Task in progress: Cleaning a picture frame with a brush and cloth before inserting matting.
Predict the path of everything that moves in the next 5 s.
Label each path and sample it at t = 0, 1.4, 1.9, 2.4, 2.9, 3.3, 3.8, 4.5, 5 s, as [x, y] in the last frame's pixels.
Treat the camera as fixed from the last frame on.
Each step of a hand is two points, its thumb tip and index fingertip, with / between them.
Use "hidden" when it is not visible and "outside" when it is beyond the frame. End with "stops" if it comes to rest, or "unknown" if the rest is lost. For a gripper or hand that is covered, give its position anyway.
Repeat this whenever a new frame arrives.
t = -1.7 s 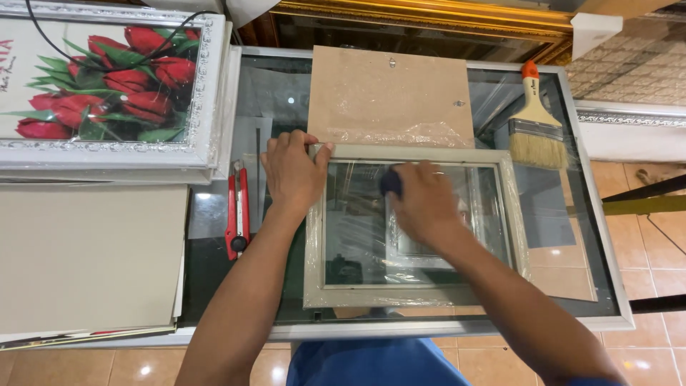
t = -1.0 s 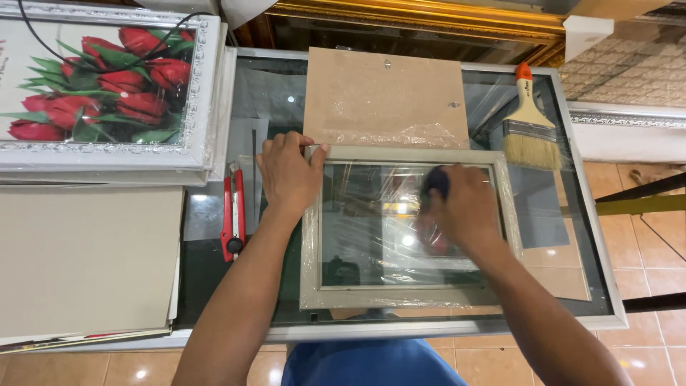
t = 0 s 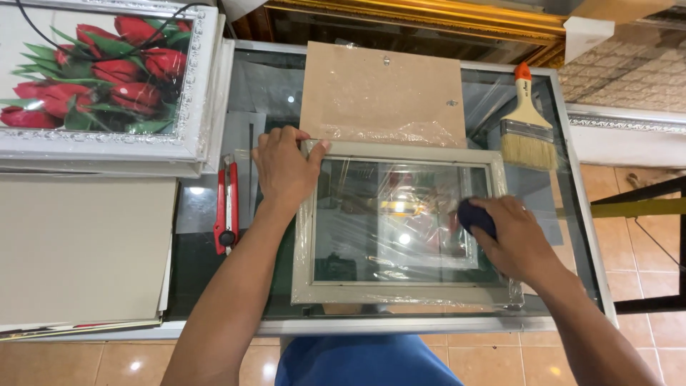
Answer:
dark navy cloth: [475, 218] [343, 230] [485, 215] [362, 192] [385, 194] [414, 193] [355, 183] [442, 190] [395, 199]
right hand: [475, 233]/[471, 201] [344, 248]/[341, 217] [480, 226]/[491, 203] [364, 206]/[365, 178] [383, 207]/[391, 182] [412, 206]/[417, 180] [355, 196]/[363, 176] [437, 201]/[451, 184] [393, 213]/[397, 188]

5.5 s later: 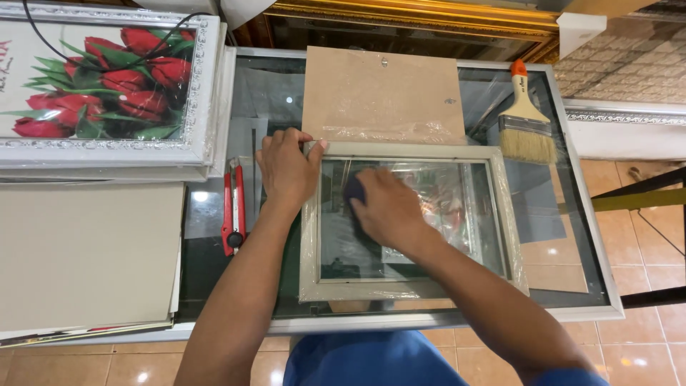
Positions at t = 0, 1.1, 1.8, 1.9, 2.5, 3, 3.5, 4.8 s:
dark navy cloth: [355, 190] [404, 192] [342, 190] [390, 194] [335, 182] [354, 268] [445, 190] [486, 187]
right hand: [354, 203]/[361, 181] [400, 203]/[405, 180] [342, 205]/[341, 178] [389, 206]/[390, 182] [337, 191]/[338, 172] [360, 281]/[343, 254] [433, 204]/[429, 176] [485, 188]/[488, 174]

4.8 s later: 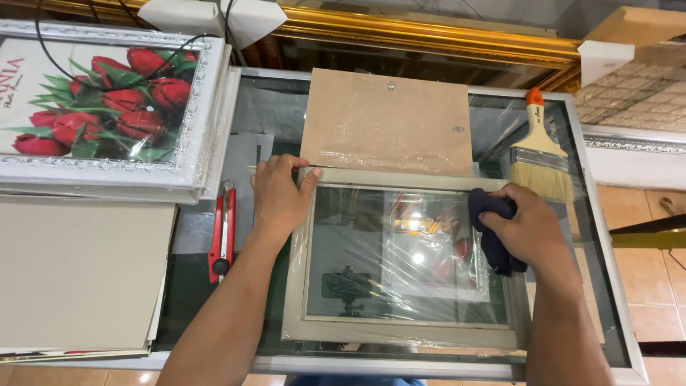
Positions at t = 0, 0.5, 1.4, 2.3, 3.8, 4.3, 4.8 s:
dark navy cloth: [491, 220] [495, 222] [343, 218] [324, 205] [426, 221] [426, 223] [319, 233]
right hand: [489, 221]/[493, 205] [491, 218]/[495, 206] [347, 233]/[347, 210] [327, 220]/[330, 196] [424, 231]/[443, 216] [423, 230]/[433, 211] [320, 248]/[327, 224]

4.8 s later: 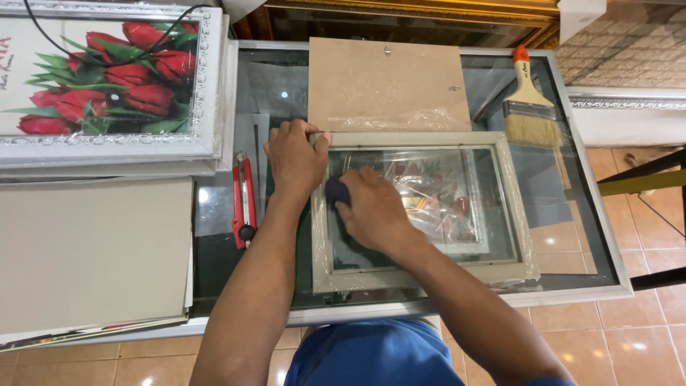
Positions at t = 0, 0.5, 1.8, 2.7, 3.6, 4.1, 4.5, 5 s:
dark navy cloth: [338, 193] [456, 188] [408, 199] [487, 187] [448, 167] [347, 220] [479, 224] [342, 224]
right hand: [340, 207]/[344, 184] [452, 197]/[469, 186] [408, 211]/[406, 187] [481, 189]/[498, 178] [443, 177]/[456, 160] [356, 236]/[346, 211] [493, 242]/[471, 216] [350, 243]/[333, 212]

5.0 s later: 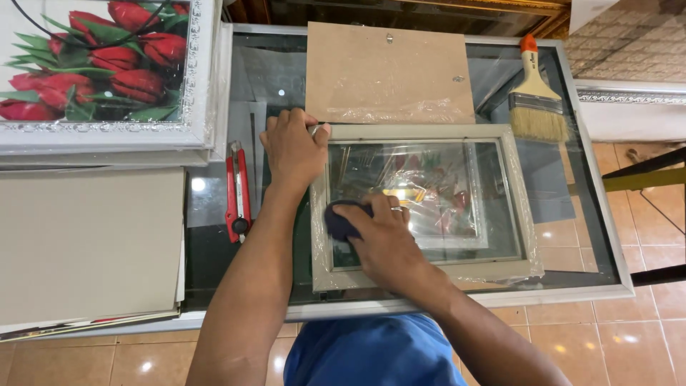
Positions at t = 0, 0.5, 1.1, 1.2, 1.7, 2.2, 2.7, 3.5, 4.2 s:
dark navy cloth: [344, 221] [448, 201] [492, 196] [459, 190] [461, 181] [341, 166] [489, 177] [438, 174] [394, 189]
left hand: [328, 129]/[314, 127] [327, 132]/[314, 128] [328, 131]/[314, 128] [329, 131]/[315, 127] [328, 130]/[315, 128] [329, 131]/[316, 128] [331, 129]/[317, 127] [331, 126]/[317, 125] [361, 138]/[341, 130]
right hand: [352, 241]/[335, 209] [435, 218]/[455, 186] [486, 210]/[502, 185] [453, 205]/[470, 178] [458, 195]/[470, 170] [346, 181]/[346, 156] [486, 187]/[494, 166] [438, 184]/[441, 157] [392, 194]/[385, 162]

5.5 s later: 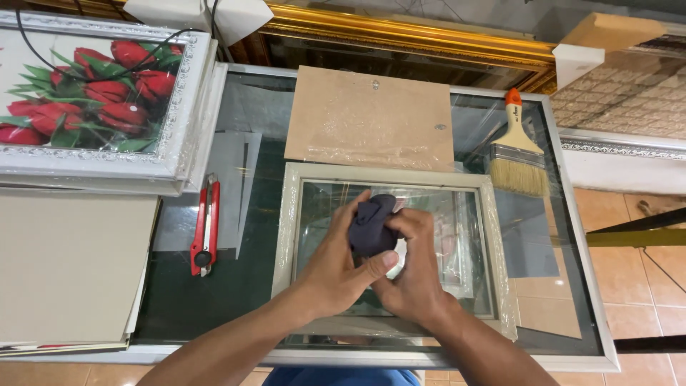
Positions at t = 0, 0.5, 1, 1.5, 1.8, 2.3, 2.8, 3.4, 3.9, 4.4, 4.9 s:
dark navy cloth: [372, 225] [361, 215] [317, 190] [484, 207] [372, 203] [479, 221] [431, 205] [468, 299] [313, 286] [476, 266] [329, 256]
left hand: [392, 256]/[369, 194] [374, 227]/[364, 195] [319, 204]/[300, 189] [476, 218]/[466, 204] [366, 218]/[352, 205] [468, 231]/[461, 220] [418, 214]/[418, 197] [440, 288]/[468, 288] [286, 286]/[313, 288] [474, 261]/[477, 266] [299, 264]/[329, 257]
right hand: [370, 259]/[388, 220] [376, 268]/[375, 204] [484, 179]/[482, 169] [489, 185]/[476, 167] [479, 185]/[473, 168] [478, 184]/[467, 169] [481, 187]/[468, 170] [473, 188]/[465, 171] stops

